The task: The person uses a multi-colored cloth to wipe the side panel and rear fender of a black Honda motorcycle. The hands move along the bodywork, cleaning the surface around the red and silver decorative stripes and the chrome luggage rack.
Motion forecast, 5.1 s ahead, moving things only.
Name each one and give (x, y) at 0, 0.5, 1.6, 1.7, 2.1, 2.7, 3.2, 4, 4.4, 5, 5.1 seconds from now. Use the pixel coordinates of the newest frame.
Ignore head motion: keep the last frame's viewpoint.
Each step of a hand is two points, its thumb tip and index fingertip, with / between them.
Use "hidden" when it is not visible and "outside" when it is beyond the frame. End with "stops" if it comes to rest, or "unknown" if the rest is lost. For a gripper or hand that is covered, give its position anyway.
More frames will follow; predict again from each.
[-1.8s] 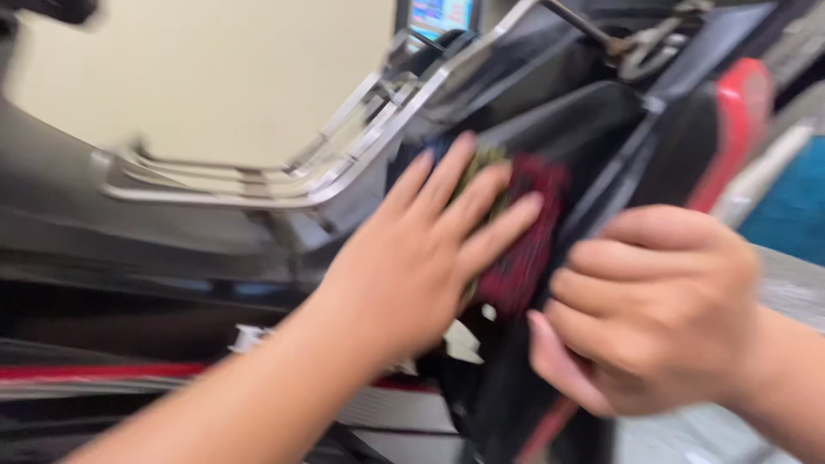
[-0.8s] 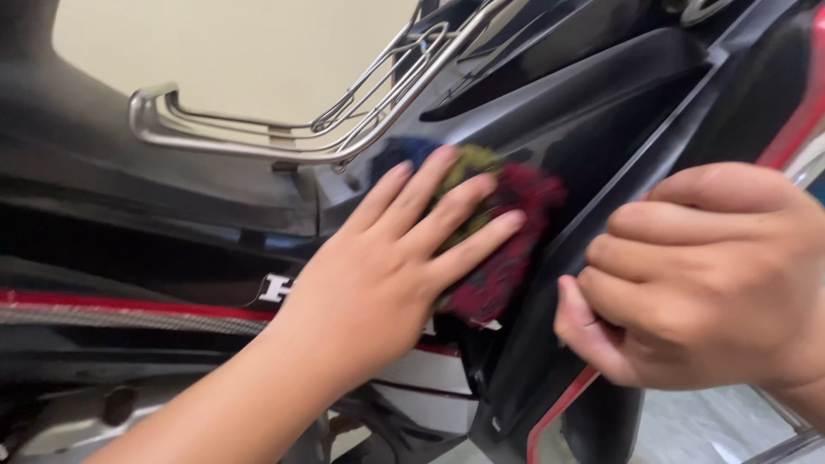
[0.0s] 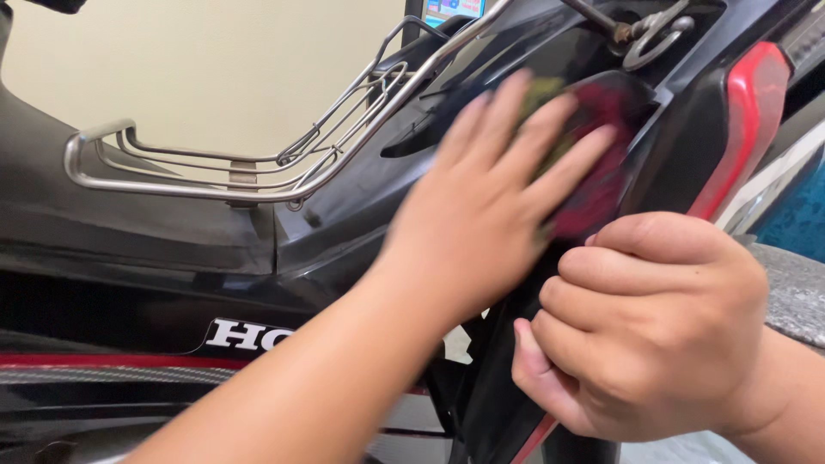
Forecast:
multi-colored knitted cloth: (548, 142) (508, 169) (462, 205) (571, 131) (426, 237) (466, 217) (417, 243) (554, 150) (429, 248) (429, 234) (405, 247)
left hand: (537, 218)/(597, 147) (507, 244)/(570, 163) (476, 271)/(535, 193) (558, 210)/(626, 134) (432, 311)/(495, 222) (485, 284)/(542, 201) (450, 331)/(493, 222) (573, 231)/(627, 146) (435, 322)/(512, 247) (444, 322)/(508, 242) (419, 342)/(475, 253)
right hand: (519, 328)/(591, 352) (523, 321)/(595, 348) (538, 321)/(606, 350) (535, 327)/(603, 348) (540, 322)/(610, 352) (547, 317)/(616, 349) (566, 317)/(636, 351) (548, 321)/(609, 346) (549, 328)/(621, 362) (523, 392)/(604, 355) (525, 380)/(608, 364)

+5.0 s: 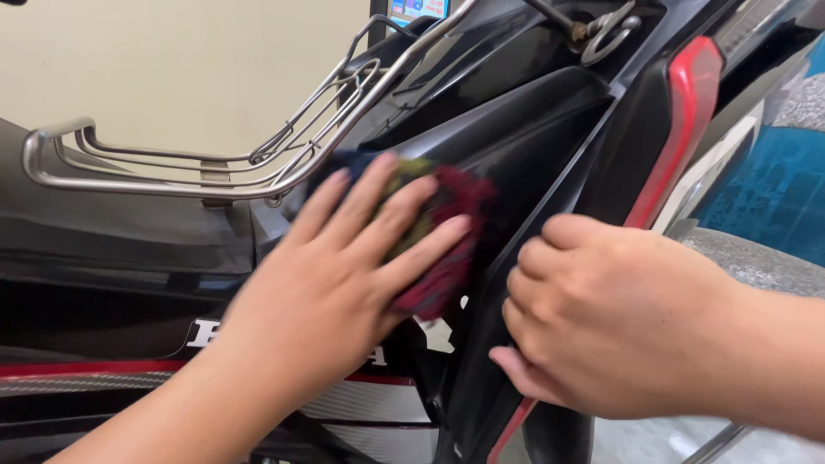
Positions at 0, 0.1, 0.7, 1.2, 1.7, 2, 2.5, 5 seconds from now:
multi-colored knitted cloth: (400, 222) (377, 234) (399, 228) (449, 208) (530, 137) (498, 168) (409, 236) hidden
left hand: (418, 305)/(474, 225) (394, 325)/(443, 236) (402, 305)/(468, 224) (448, 285)/(518, 219) (513, 216)/(584, 148) (493, 238)/(565, 173) (448, 286)/(480, 213) unknown
right hand: (492, 364)/(563, 325) (494, 352)/(566, 332) (496, 326)/(556, 331) (508, 319)/(563, 327) (516, 318)/(563, 325) (510, 314)/(555, 322) (511, 310)/(559, 317) (408, 247)/(425, 233)

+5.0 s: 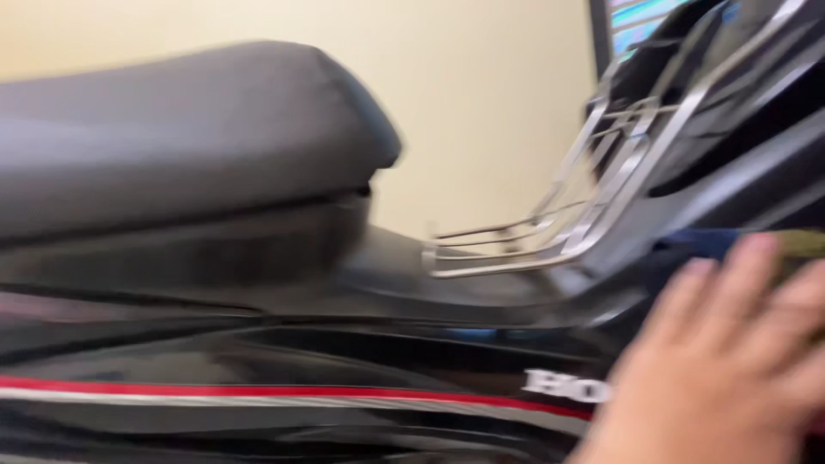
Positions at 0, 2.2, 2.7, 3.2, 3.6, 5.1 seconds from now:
multi-colored knitted cloth: hidden outside outside outside (718, 279) outside

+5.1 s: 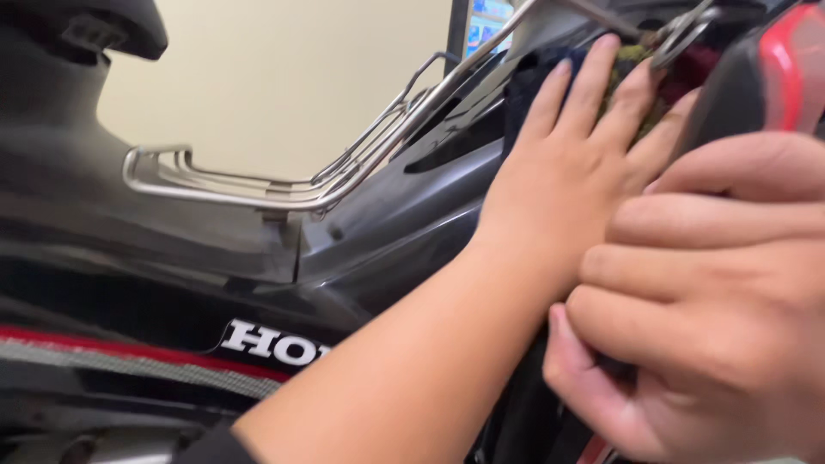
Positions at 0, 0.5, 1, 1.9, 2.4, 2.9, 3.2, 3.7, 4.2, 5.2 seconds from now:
multi-colored knitted cloth: (612, 110) (565, 148) (494, 210) (579, 192) (636, 114) (609, 120) (445, 268) (444, 268) (525, 189) (630, 131)
left hand: (663, 185)/(690, 105) (583, 243)/(628, 148) (527, 286)/(581, 192) (619, 293)/(665, 194) (689, 204)/(723, 112) (646, 216)/(684, 111) (499, 378)/(529, 241) (498, 347)/(535, 245) (556, 284)/(610, 163) (677, 228)/(712, 130)

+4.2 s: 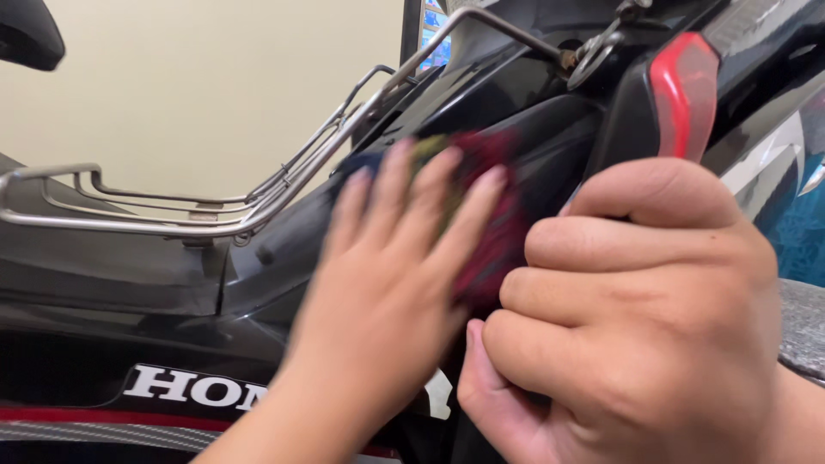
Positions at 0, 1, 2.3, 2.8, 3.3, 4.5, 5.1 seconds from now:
multi-colored knitted cloth: (432, 206) (520, 151) (392, 238) (483, 168) (481, 159) (512, 156) (481, 176)
left hand: (467, 293)/(500, 181) (564, 237)/(585, 150) (437, 328)/(465, 211) (523, 247)/(561, 160) (544, 226)/(561, 137) (547, 254)/(581, 153) (523, 278)/(555, 171)
right hand: (484, 307)/(563, 380) (485, 303)/(553, 382) (460, 392)/(566, 357) (473, 349)/(563, 348) (478, 349)/(570, 356) (483, 342)/(569, 358) (480, 338)/(579, 373)

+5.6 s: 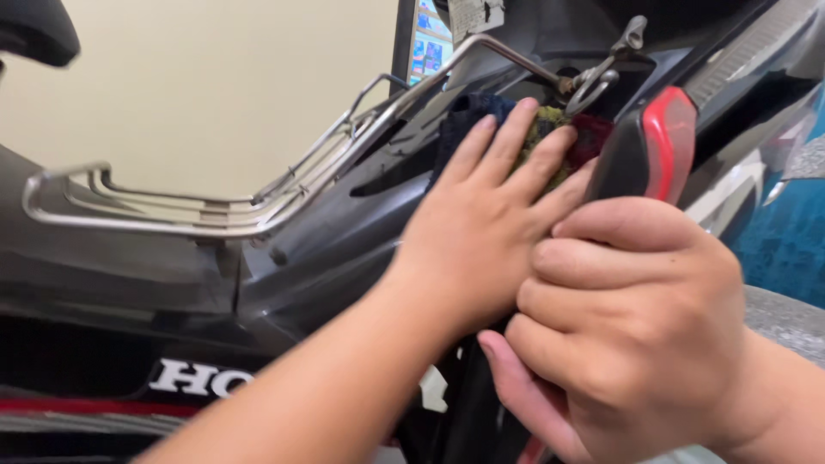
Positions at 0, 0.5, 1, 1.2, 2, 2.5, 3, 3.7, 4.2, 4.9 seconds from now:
multi-colored knitted cloth: (531, 155) (511, 166) (464, 224) (524, 172) (412, 264) (395, 279) (451, 237) (390, 295) (509, 206) (434, 257)
left hand: (571, 246)/(597, 175) (541, 253)/(577, 176) (495, 301)/(536, 220) (556, 265)/(588, 189) (450, 339)/(495, 250) (441, 345)/(482, 254) (468, 328)/(529, 230) (427, 367)/(481, 280) (541, 289)/(577, 211) (469, 341)/(522, 241)
right hand: (489, 339)/(567, 363) (489, 336)/(569, 366) (495, 335)/(574, 371) (501, 346)/(579, 374) (503, 331)/(579, 362) (499, 333)/(584, 371) (512, 341)/(591, 369) (493, 340)/(581, 378) (515, 345)/(577, 367) (527, 353)/(600, 376)

